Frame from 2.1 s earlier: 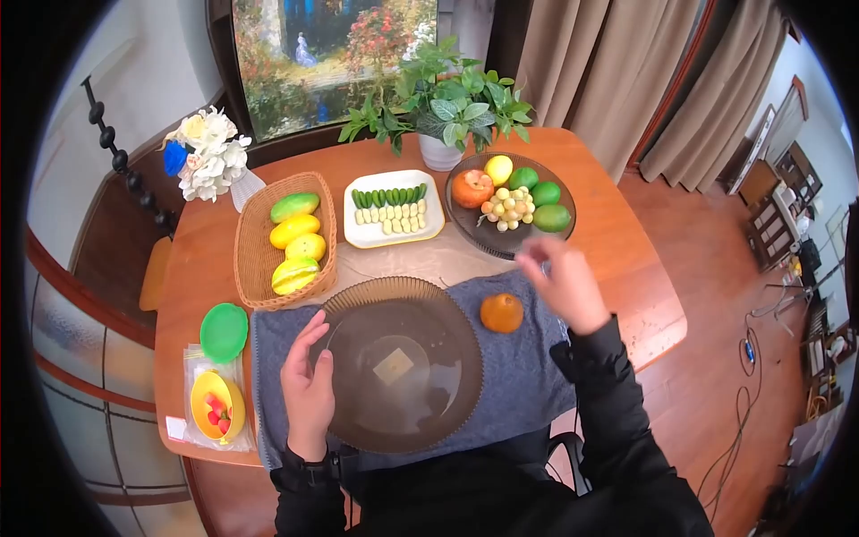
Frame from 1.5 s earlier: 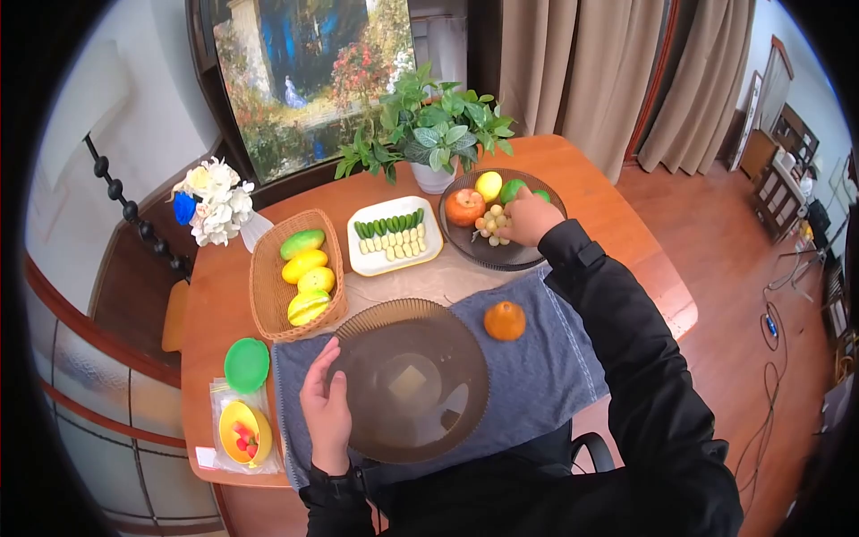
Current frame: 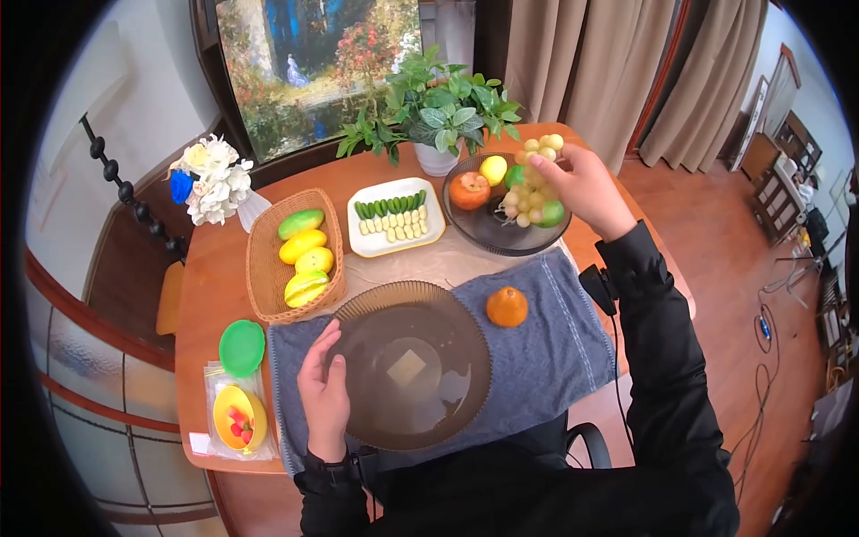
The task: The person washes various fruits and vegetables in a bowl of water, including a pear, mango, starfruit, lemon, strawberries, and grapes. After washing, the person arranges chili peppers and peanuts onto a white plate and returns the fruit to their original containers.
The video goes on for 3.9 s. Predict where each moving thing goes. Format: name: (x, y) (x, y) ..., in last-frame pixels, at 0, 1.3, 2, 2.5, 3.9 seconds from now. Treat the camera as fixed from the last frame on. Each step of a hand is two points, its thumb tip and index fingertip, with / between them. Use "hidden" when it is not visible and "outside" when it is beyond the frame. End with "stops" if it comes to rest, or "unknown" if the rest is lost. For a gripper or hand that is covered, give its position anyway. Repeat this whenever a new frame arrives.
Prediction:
bunch of green grapes: (532, 184) (545, 300) stops
green lime: (543, 187) (543, 187) (527, 189) (504, 183) (466, 305)
red-orange pomegranate: (468, 191) (468, 191) (468, 191) (468, 191) (449, 190)
right hand: (530, 157)/(540, 166) (558, 249)/(567, 247) (521, 219)/(530, 183) (496, 203)/(517, 182) (452, 221)/(439, 176)

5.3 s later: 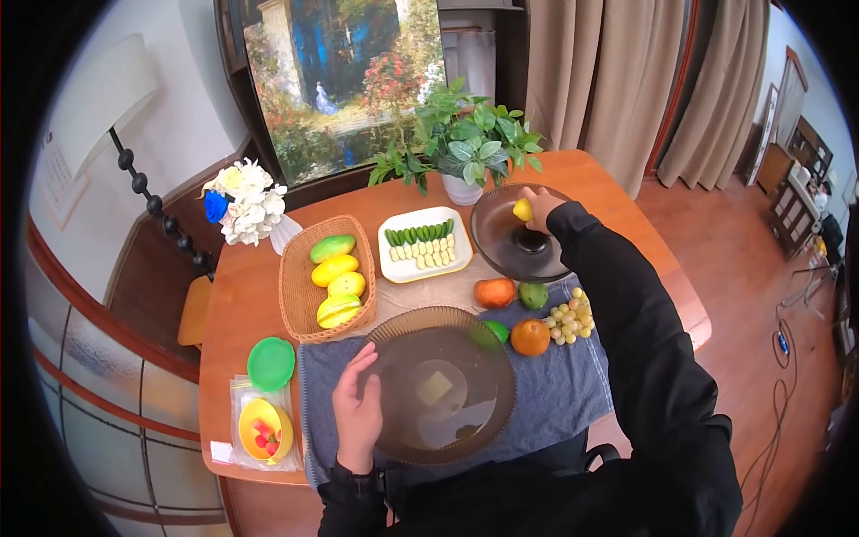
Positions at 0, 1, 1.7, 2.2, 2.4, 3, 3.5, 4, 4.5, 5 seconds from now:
small yellow lemon: (523, 209) (550, 308) (539, 312) stops
white rectangular plate: (424, 244) (424, 244) (424, 244) (424, 244) (424, 244) (424, 244) (424, 244) (428, 241) (414, 247) (400, 264)
green chili peppers: (420, 232) (420, 232) (420, 232) (420, 232) (420, 232) (420, 232) (420, 232) (423, 228) (416, 234) (417, 276)
pale peanuts: (425, 252) (425, 252) (425, 252) (425, 252) (425, 252) (425, 252) (425, 252) (432, 249) (432, 289) (428, 296)
left hand: (375, 380)/(376, 356) (369, 373)/(368, 348) (360, 368)/(357, 343) (363, 372)/(359, 347) (367, 373)/(365, 348) (368, 375)/(369, 354) (370, 378)/(370, 358) unknown
right hand: (523, 225)/(520, 195) (556, 325)/(549, 296) (547, 320)/(535, 299) (545, 327)/(533, 304) (544, 324)/(532, 303) (471, 285)/(460, 259) (422, 220)/(415, 205) (421, 213)/(423, 204) (416, 204)/(420, 195) (410, 216)/(407, 211)

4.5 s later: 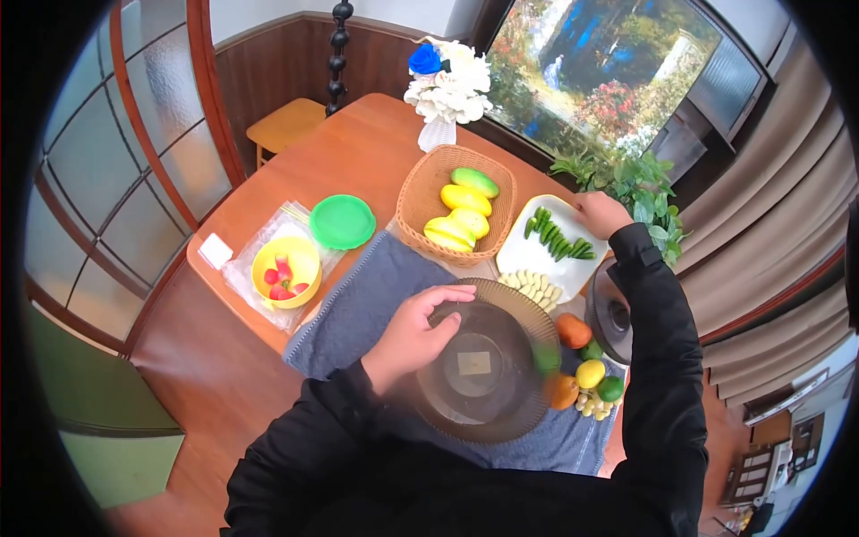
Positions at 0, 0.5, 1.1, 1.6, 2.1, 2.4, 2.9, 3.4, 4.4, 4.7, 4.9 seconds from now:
white rectangular plate: (553, 247) (551, 253) (545, 257) (547, 245) (550, 246) (544, 249) (560, 229) (553, 226) (545, 238) stops
green chili peppers: (557, 238) (540, 270) (534, 273) (526, 262) (528, 275) (526, 275) (511, 270) stops
right hand: (574, 217)/(581, 214) (579, 225)/(579, 219) (578, 236)/(581, 231) (597, 236)/(594, 232) (597, 233)/(594, 228) (593, 241)/(591, 237) (611, 217)/(610, 213) (582, 194)/(579, 193) (544, 217)/(555, 209) (495, 203)/(503, 193) (456, 231)/(453, 206)

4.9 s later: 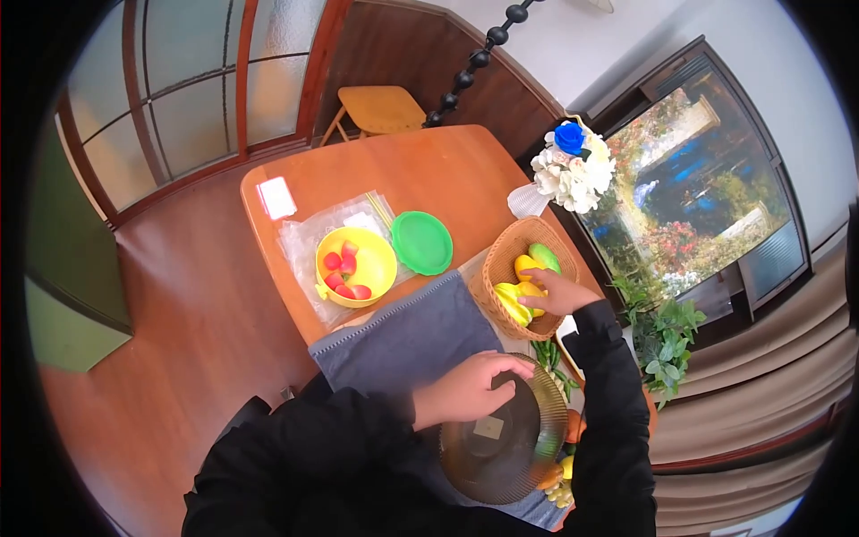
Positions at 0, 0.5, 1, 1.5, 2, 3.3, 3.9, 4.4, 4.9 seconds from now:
yellow starfruit: (511, 303) (513, 301) (505, 286) (444, 339) stops
yellow mango: (529, 267) (529, 267) (529, 267) (529, 267) (529, 272) (562, 375) stops
green mango: (545, 258) (545, 258) (545, 258) (545, 258) (539, 252) (580, 368) (583, 396) stops
red strawberries: (342, 273) (342, 273) (342, 273) (342, 273) (342, 273) (363, 280) (389, 281) (389, 281) (455, 297)
left hand: (511, 386)/(528, 377) (513, 386)/(528, 376) (510, 384)/(526, 376) (449, 378)/(465, 339) (437, 369)/(465, 341) (353, 287)/(362, 253) (368, 281)/(379, 260) (375, 272)/(383, 251) (430, 269)/(440, 238)
right hand: (519, 303)/(522, 277) (511, 321)/(511, 291) (506, 304)/(517, 261) (503, 299)/(511, 256) (517, 289)/(531, 252) (568, 394)/(584, 354) (591, 516)/(624, 489) outside outside/(551, 535)

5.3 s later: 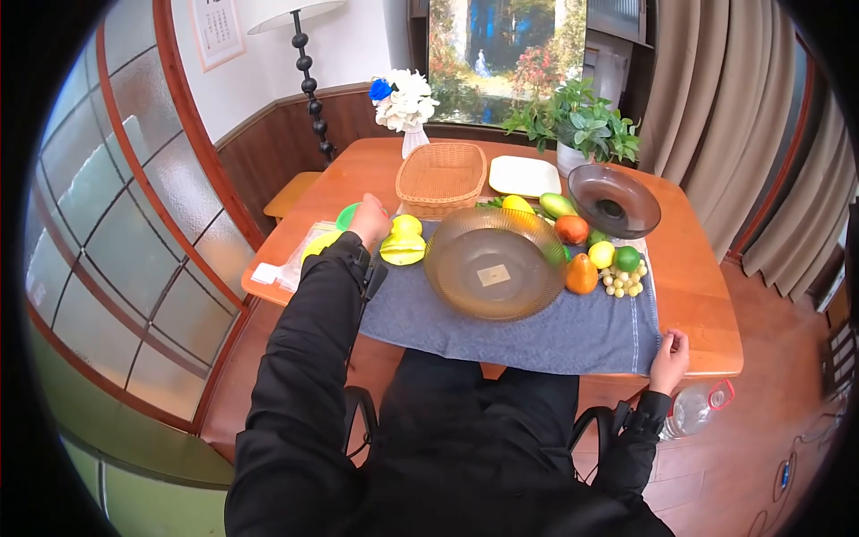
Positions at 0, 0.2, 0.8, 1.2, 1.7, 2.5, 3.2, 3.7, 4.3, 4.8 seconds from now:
red strawberries: (363, 211) (369, 217) (384, 231) stops
small yellow bowl: (322, 247) (322, 247) (322, 247) (322, 247) (322, 247) (322, 247) (328, 255) (322, 221) (330, 241) (331, 241)
left hand: (389, 222)/(377, 206) (397, 220)/(379, 214) (334, 250)/(327, 247) (336, 260)/(338, 256) (340, 255)/(342, 251) (362, 202)/(361, 199) (306, 264)/(302, 274) (297, 226)/(297, 239) (308, 250)/(313, 257) (345, 167)/(332, 168)

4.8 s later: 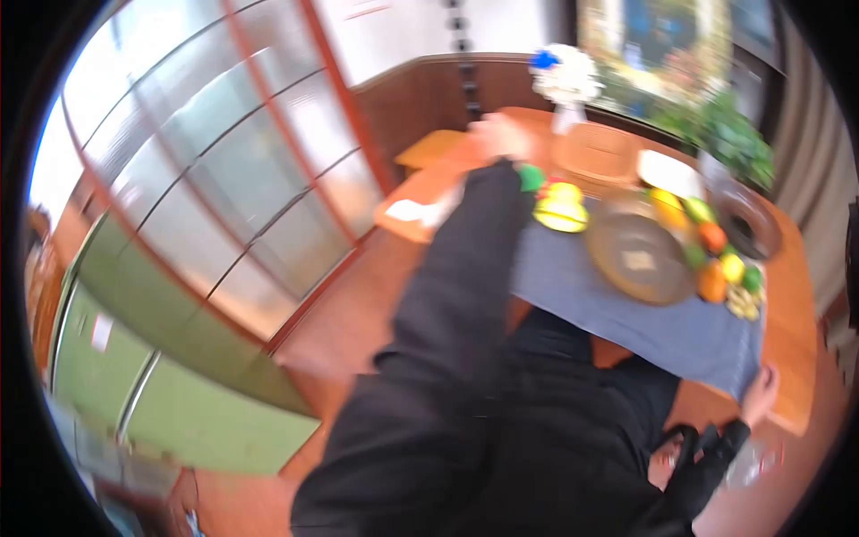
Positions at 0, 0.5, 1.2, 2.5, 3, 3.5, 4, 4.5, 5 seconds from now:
orange-brown pear: (713, 282) (713, 282) (713, 282) (713, 282) (711, 279) (693, 262) (658, 261) (652, 267) (650, 261)
left hand: (509, 125)/(495, 123) (706, 38)/(693, 25) (810, 227)/(812, 186) (628, 239)/(637, 219) (627, 238)/(636, 224) (626, 239)/(636, 225) stops
right hand: (767, 368)/(768, 365) (770, 372)/(768, 371) (764, 372)/(762, 372) (740, 316)/(752, 290) (704, 294)/(715, 258) (688, 283)/(703, 228) (658, 278)/(650, 244) (652, 281)/(644, 249) (657, 280)/(644, 252)

